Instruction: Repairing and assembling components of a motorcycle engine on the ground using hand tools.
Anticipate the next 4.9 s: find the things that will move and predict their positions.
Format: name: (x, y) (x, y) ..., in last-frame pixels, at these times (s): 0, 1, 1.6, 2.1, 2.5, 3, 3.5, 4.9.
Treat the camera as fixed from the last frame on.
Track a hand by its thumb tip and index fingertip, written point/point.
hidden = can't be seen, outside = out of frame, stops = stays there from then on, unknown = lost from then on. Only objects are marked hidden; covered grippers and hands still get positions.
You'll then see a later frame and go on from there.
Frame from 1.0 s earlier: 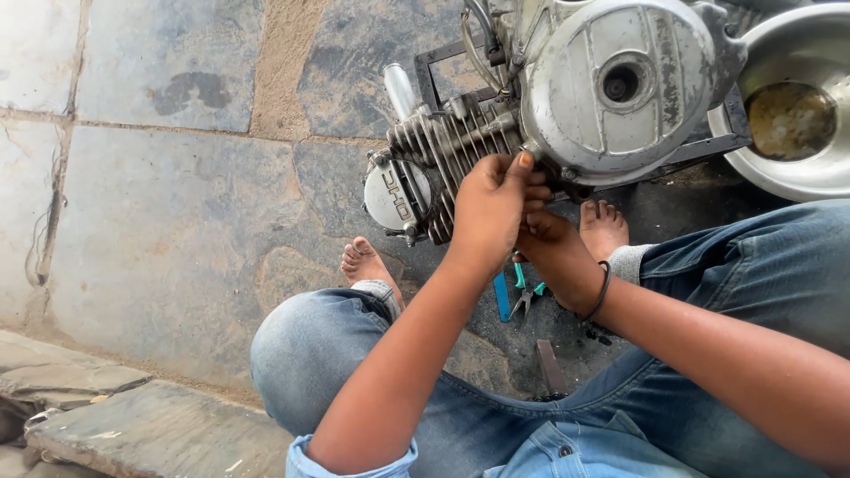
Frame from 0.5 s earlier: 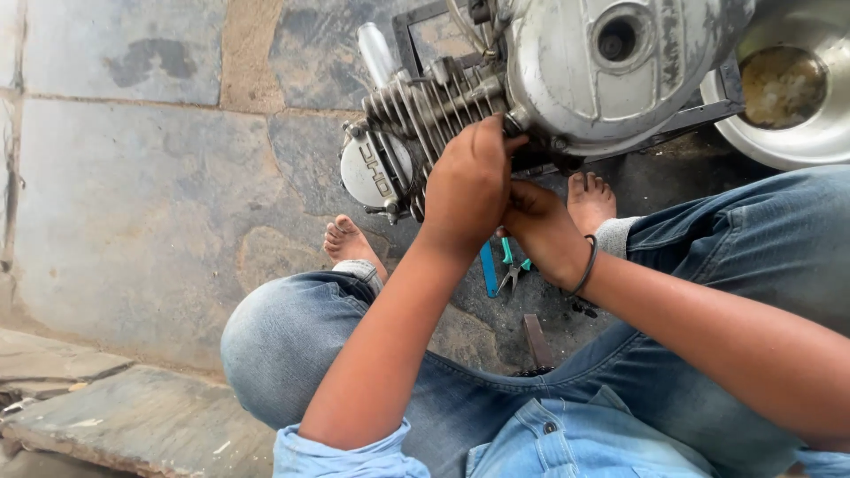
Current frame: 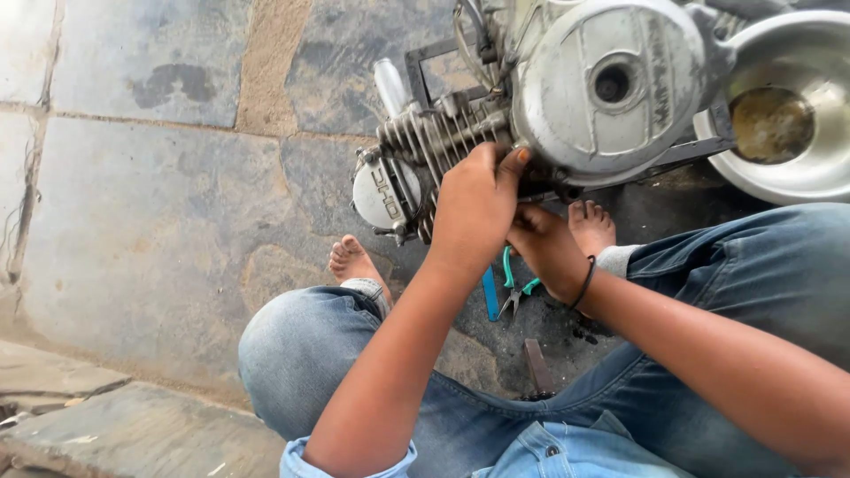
blue flat hacksaw blade piece: (490, 293) (490, 293) (490, 293) (490, 293) (510, 325) (557, 237) (461, 170) (458, 160)
left hand: (522, 151)/(507, 155) (522, 166)/(521, 139) (331, 195)/(274, 163) (334, 143)/(303, 135) (394, 118)/(364, 106) (564, 250)/(543, 197) (473, 179)/(451, 193) (461, 172)/(433, 157)
right hand: (502, 224)/(500, 227) (475, 267)/(480, 254) (497, 301)/(493, 284) (483, 308)/(501, 302) (535, 337)/(531, 328) (568, 270)/(573, 246) (551, 301)/(546, 268) (520, 286)/(489, 269)

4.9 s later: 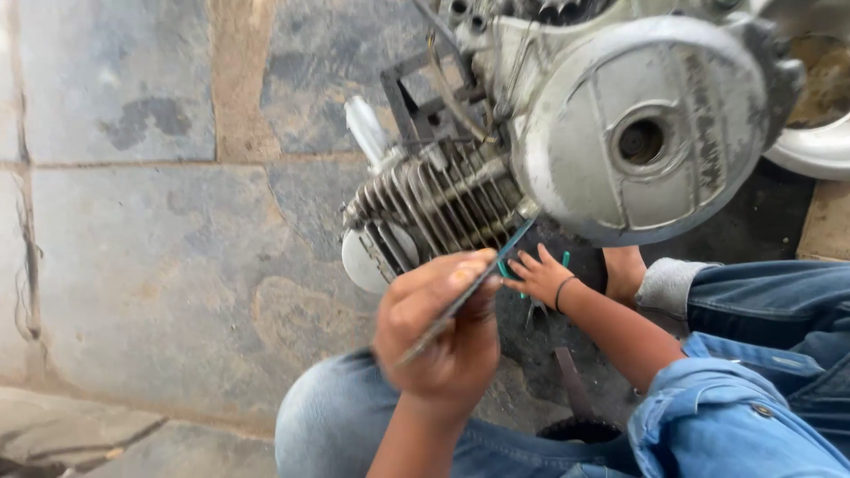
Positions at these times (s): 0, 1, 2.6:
blue flat hacksaw blade piece: (471, 285) (452, 298) (490, 196)
teal-handled pliers: (535, 292) (535, 292) (659, 193)
left hand: (474, 281)/(439, 278) (471, 288)/(444, 287) (494, 247)/(461, 256)
right hand: (536, 292)/(502, 278) (534, 292)/(499, 275) (732, 229)/(653, 117)

